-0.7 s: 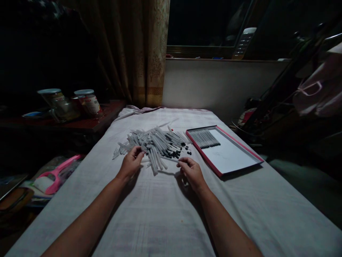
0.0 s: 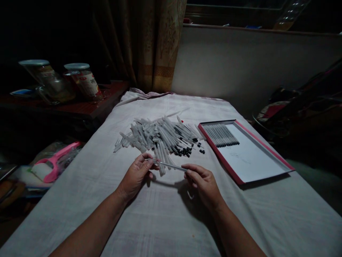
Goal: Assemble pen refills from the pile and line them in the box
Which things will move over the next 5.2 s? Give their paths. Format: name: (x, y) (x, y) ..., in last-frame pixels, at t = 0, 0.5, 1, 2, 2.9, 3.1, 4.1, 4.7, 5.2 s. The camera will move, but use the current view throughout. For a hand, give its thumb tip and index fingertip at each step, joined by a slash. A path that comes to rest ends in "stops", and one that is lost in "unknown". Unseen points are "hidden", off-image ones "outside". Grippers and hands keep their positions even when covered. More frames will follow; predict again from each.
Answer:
translucent pen with black end: (173, 166) (168, 167) (166, 168) (232, 133) (231, 135) (230, 134) (231, 131) stops
clear pen cap: (152, 161) (156, 165) (156, 165) (228, 126) (227, 127) (226, 127) hidden hidden hidden
left hand: (156, 160)/(152, 159) (160, 165)/(158, 164) (161, 166)/(159, 165) (155, 155)/(155, 152) (155, 157)/(156, 154) (155, 157)/(157, 154) (157, 159)/(158, 156) (156, 164)/(158, 156) (155, 161)/(158, 156)
right hand: (185, 171)/(181, 168) (180, 175)/(175, 173) (178, 175)/(172, 181) (237, 134)/(236, 135) (235, 135)/(233, 133) (235, 132)/(234, 131) (194, 137)/(193, 138) (184, 136)/(183, 137) (195, 136)/(193, 136)

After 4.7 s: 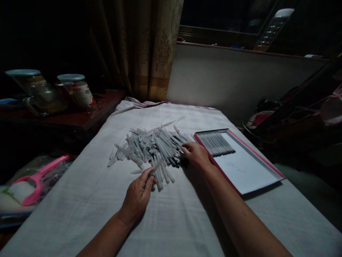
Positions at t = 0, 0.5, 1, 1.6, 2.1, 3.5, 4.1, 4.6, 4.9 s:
translucent pen barrel: (154, 169) (155, 170) (154, 170) (153, 168) (156, 170) (156, 171) (163, 177) stops
thin black ink refill: (178, 143) (185, 144) (186, 149) (186, 147) (193, 154) (165, 168) hidden hidden hidden
small black end plug: hidden hidden hidden (201, 162) (200, 161) (169, 167) (173, 176) stops
left hand: (154, 179)/(156, 170) (153, 176)/(156, 170) (151, 175)/(154, 169) (149, 175)/(153, 167) (151, 177)/(156, 169) (151, 178)/(157, 169) (154, 183)/(162, 175) (155, 184)/(163, 176) (156, 184)/(163, 177)
right hand: (181, 147)/(180, 148) (192, 147)/(190, 147) (195, 146)/(196, 150) (195, 149)/(190, 148) (201, 164)/(199, 163) (169, 168)/(165, 169) (175, 177)/(174, 183) (176, 181)/(172, 176) (177, 181)/(173, 180)

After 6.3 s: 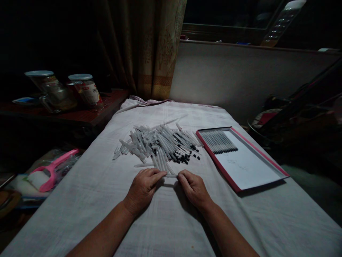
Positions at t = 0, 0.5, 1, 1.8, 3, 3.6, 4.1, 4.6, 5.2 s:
translucent pen barrel: (167, 176) (172, 176) (173, 167) (173, 164) (169, 166) (167, 172) (165, 170) (236, 133) (231, 140)
small black end plug: (177, 176) (182, 175) (184, 172) (185, 170) (182, 172) (178, 178) (176, 177) hidden hidden
clear pen cap: hidden hidden hidden (145, 157) (151, 161) (156, 170) (156, 169) (230, 127) (228, 134)
left hand: (162, 180)/(167, 173) (164, 179)/(171, 173) (146, 164)/(149, 161) (144, 160)/(146, 156) (153, 160)/(150, 160) (162, 170)/(159, 169) (162, 171)/(159, 170) (154, 162)/(155, 158) (151, 159)/(154, 157)
right hand: (179, 175)/(179, 183) (183, 173)/(181, 183) (183, 172)/(181, 176) (183, 171)/(180, 172) (181, 174)/(178, 173) (178, 180)/(173, 181) (176, 179)/(171, 183) (241, 139)/(240, 141) (232, 140)/(231, 140)

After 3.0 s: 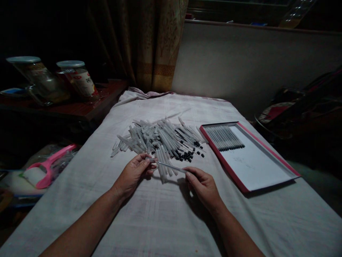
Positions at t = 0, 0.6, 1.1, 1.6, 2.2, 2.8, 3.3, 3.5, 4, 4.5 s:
translucent pen barrel: (172, 166) (169, 174) (167, 171) (245, 129) (238, 136) (237, 136) (237, 136) (237, 136) stops
small black end plug: (185, 171) (181, 178) (179, 177) hidden hidden hidden hidden hidden hidden hidden
clear pen cap: (151, 160) (157, 169) (156, 167) (237, 122) (234, 130) (233, 129) (232, 129) hidden hidden hidden
left hand: (153, 159)/(150, 158) (164, 170)/(161, 168) (164, 170)/(160, 168) (155, 161)/(156, 155) (152, 158)/(155, 155) (152, 158)/(155, 155) (152, 159)/(156, 156) (152, 159)/(156, 156) (154, 161)/(157, 158) (161, 174)/(165, 169)
right hand: (184, 174)/(181, 172) (181, 180)/(176, 180) (179, 179)/(173, 183) (249, 135)/(248, 137) (239, 135)/(237, 136) (239, 135)/(237, 136) (236, 132)/(235, 130) (207, 127)/(204, 127) (182, 142)/(181, 145) (178, 174)/(174, 174)

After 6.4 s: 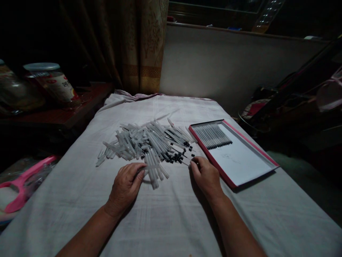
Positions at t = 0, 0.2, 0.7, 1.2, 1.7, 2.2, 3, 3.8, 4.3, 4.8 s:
translucent pen barrel: (145, 170) (144, 171) (145, 171) (148, 168) (156, 172) (129, 160) (118, 156) (126, 157) (144, 164) (149, 170)
thin black ink refill: (181, 161) (184, 158) (178, 163) (178, 164) (160, 172) hidden hidden hidden hidden hidden
left hand: (143, 171)/(146, 167) (140, 170)/(144, 165) (142, 170)/(146, 166) (143, 171)/(146, 167) (150, 179)/(153, 172) (129, 162)/(130, 158) (121, 158)/(122, 154) (129, 160)/(129, 156) (141, 169)/(143, 165) (146, 176)/(150, 171)
right hand: (192, 162)/(190, 162) (196, 160)/(195, 159) (197, 161)/(194, 160) (197, 161)/(194, 161) (165, 177)/(159, 164) (144, 152)/(142, 152) (125, 160)/(132, 155) (145, 159)/(145, 157) (179, 163)/(179, 162) (175, 165)/(170, 162)

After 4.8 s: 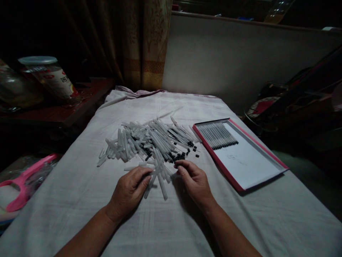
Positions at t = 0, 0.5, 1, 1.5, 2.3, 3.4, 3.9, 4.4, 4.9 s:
translucent pen barrel: (152, 172) (158, 175) (159, 177) (159, 177) (159, 180) (160, 180) (169, 160) (162, 169) (161, 176)
small black end plug: (176, 166) (166, 173) (166, 176) (166, 176) (167, 179) hidden (181, 165) (179, 171) (175, 178)
clear pen cap: hidden hidden hidden hidden hidden hidden (141, 164) (144, 167) (150, 175)
left hand: (149, 178)/(153, 172) (152, 181)/(156, 175) (153, 183)/(158, 178) (154, 182)/(158, 178) (154, 184)/(158, 179) (156, 186)/(159, 181) (143, 168)/(143, 162) (141, 169)/(142, 166) (148, 177)/(151, 173)
right hand: (179, 167)/(174, 164) (169, 176)/(165, 173) (169, 177)/(165, 178) (170, 178)/(167, 179) (170, 180)/(167, 179) (166, 184)/(161, 178) (183, 168)/(179, 165) (181, 172)/(175, 170) (174, 178)/(168, 177)

